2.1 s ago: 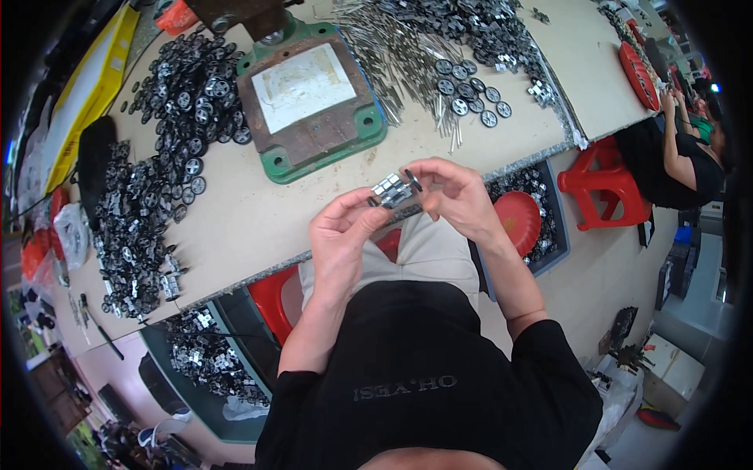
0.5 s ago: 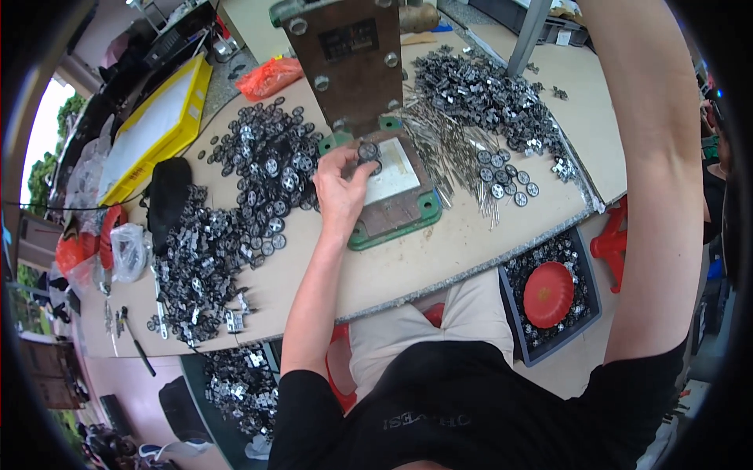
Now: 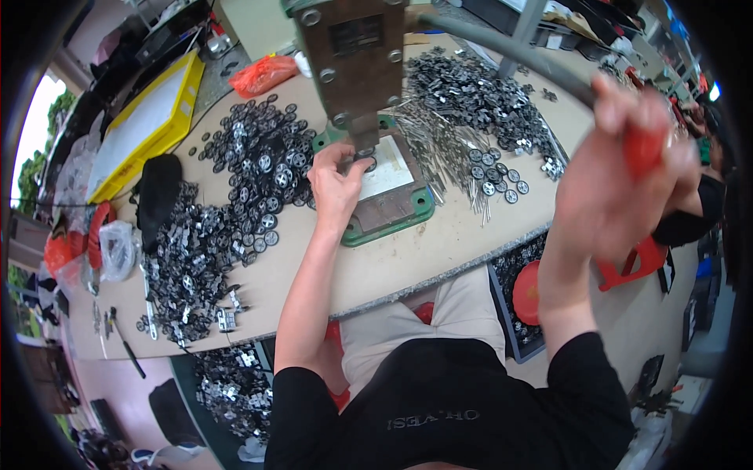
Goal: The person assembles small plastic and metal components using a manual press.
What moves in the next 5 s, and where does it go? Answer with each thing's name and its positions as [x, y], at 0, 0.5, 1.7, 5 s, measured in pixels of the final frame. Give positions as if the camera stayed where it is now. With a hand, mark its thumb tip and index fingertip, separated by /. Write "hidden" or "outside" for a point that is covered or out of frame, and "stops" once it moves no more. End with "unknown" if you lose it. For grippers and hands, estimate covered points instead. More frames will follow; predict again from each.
metal toy chassis with two wheels: [365, 159] [213, 183] hidden hidden
press lever with red knob: [529, 59] hidden [667, 79] hidden
left hand: [361, 163]/[348, 158] [223, 191]/[213, 184] [635, 261]/[681, 331] [602, 205]/[654, 229]
right hand: [666, 149]/[663, 129] outside [537, 181]/[537, 176] unknown

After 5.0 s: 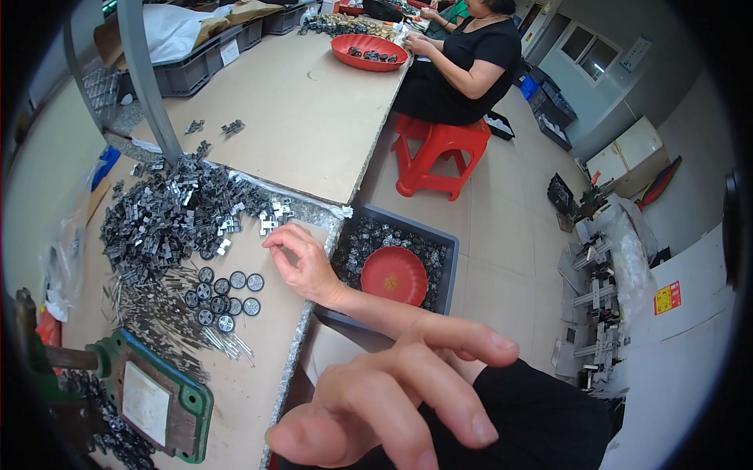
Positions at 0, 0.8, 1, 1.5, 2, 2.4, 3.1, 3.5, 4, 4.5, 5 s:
left hand: [250, 432]/[357, 457] [412, 449]/[490, 298] [395, 468]/[487, 308] [473, 355]/[463, 319] [503, 312]/[530, 301] [483, 307]/[502, 357] [409, 286]/[381, 281] [418, 322]/[401, 312] [455, 307]/[486, 329] [463, 295]/[476, 293] [439, 264]/[455, 261]

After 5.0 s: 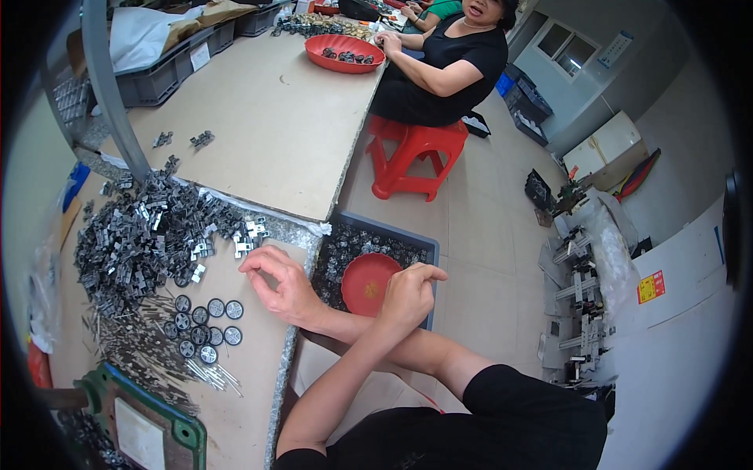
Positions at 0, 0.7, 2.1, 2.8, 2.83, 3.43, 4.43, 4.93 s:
left hand: [423, 277]/[439, 273] [418, 289]/[431, 286] [420, 292]/[431, 290] [418, 289]/[431, 285] [418, 288]/[430, 285] [417, 290]/[428, 287] [390, 300]/[403, 291] [292, 413]/[293, 404]
right hand: [253, 274]/[246, 269] [251, 272]/[246, 268] [252, 270]/[245, 265] [252, 267]/[246, 262] [251, 267]/[245, 261] [255, 268]/[249, 264] [245, 254]/[239, 252] [231, 239]/[224, 236]

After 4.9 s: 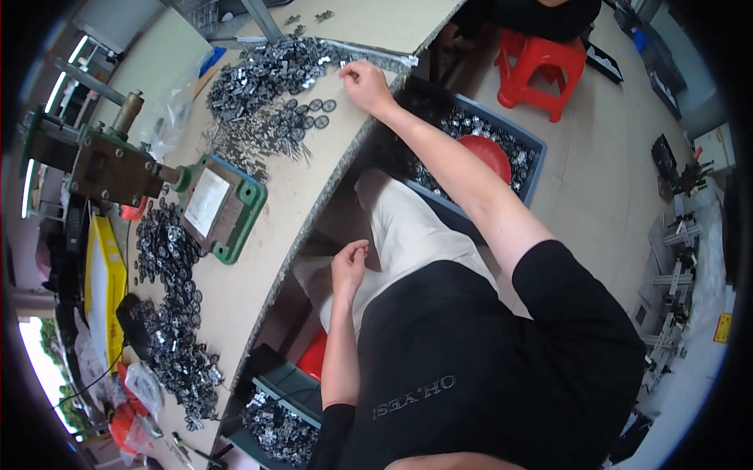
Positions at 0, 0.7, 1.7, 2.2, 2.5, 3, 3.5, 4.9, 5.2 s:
black toy wheel with silver spokes: hidden hidden hidden hidden [216, 271] [234, 297] [245, 299] [286, 237] [284, 232]
left hand: [359, 247]/[364, 241] [380, 261]/[381, 256] [365, 277]/[370, 263] [180, 277]/[167, 272] [212, 274]/[202, 267] [197, 249]/[190, 240] [245, 297]/[235, 300] [271, 243]/[273, 225] [272, 240]/[272, 222]
right hand: [348, 74]/[343, 73] [351, 82]/[350, 82] [366, 72]/[368, 71] [368, 71]/[368, 71] [369, 71]/[369, 71] [367, 73]/[368, 71] [373, 69]/[373, 67] [316, 157]/[322, 153] [304, 153]/[305, 151]

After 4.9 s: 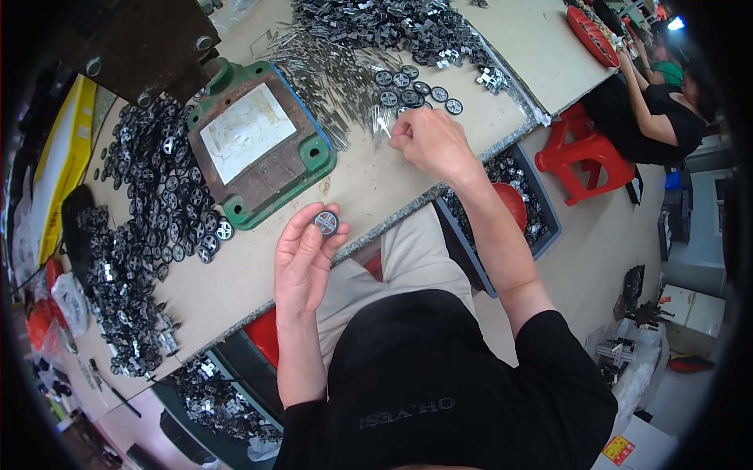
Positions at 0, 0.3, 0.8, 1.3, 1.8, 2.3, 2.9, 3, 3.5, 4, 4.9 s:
black toy wheel with silver spokes: [326, 222] [326, 215] [329, 213] [326, 213] [328, 216] [341, 215] [326, 218] [324, 217] [337, 214] [343, 214] [344, 218]
thin metal axle rod: hidden [368, 142] [332, 198] [325, 203] [326, 206] [342, 207] [337, 204] [336, 204] [350, 198] [356, 195] [359, 201]
small metal toy chassis: hidden hidden hidden hidden hidden hidden hidden hidden [404, 116] [366, 165] [372, 172]
left hand: [311, 227]/[319, 202] [313, 223]/[317, 195] [313, 222]/[320, 191] [309, 221]/[318, 192] [309, 226]/[318, 193] [325, 223]/[332, 193] [315, 223]/[318, 197] [317, 219]/[319, 195] [326, 218]/[328, 194] [334, 218]/[336, 197] [339, 223]/[335, 201]
right hand: [398, 140]/[406, 138] [391, 129]/[389, 126] [343, 173]/[336, 172] [336, 200]/[333, 185] [338, 199]/[335, 187] [350, 208]/[348, 197] [367, 186]/[362, 164] [415, 103]/[416, 87] [426, 113]/[414, 106] [388, 167]/[374, 146] [386, 187]/[380, 158]

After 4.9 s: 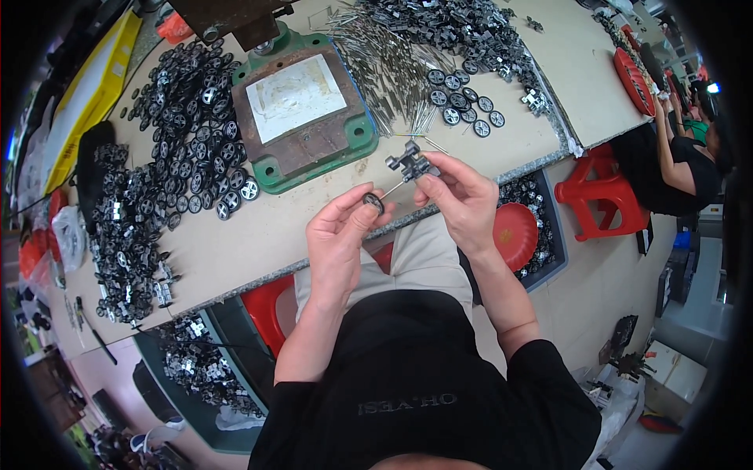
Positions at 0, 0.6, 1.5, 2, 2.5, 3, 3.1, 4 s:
black toy wheel with silver spokes: [373, 203] [378, 210] [366, 209] [380, 209] [385, 216] [383, 213] [382, 213] [376, 218]
thin metal axle rod: [392, 189] [391, 194] [382, 197] [397, 195] [403, 199] [402, 197] [404, 193] [397, 197]
small metal toy chassis: [412, 163] [410, 166] [374, 193] [388, 192] [395, 200] [391, 197] [389, 198] [387, 202]
black toy wheel with silver spokes: [481, 128] [481, 128] [481, 128] [457, 160] [418, 183] [420, 180] [420, 182] [410, 186]
left hand: [369, 206]/[368, 184] [377, 213]/[367, 188] [354, 206]/[363, 186] [371, 207]/[379, 187] [379, 213]/[382, 193] [382, 215]/[382, 191] [387, 218]/[381, 192] [380, 223]/[370, 197]
right hand: [423, 180]/[422, 151] [420, 183]/[415, 161] [459, 150]/[462, 130] [454, 165]/[449, 148] [424, 194]/[414, 177] [428, 193]/[422, 173] [428, 193]/[423, 175] [416, 202]/[413, 178]

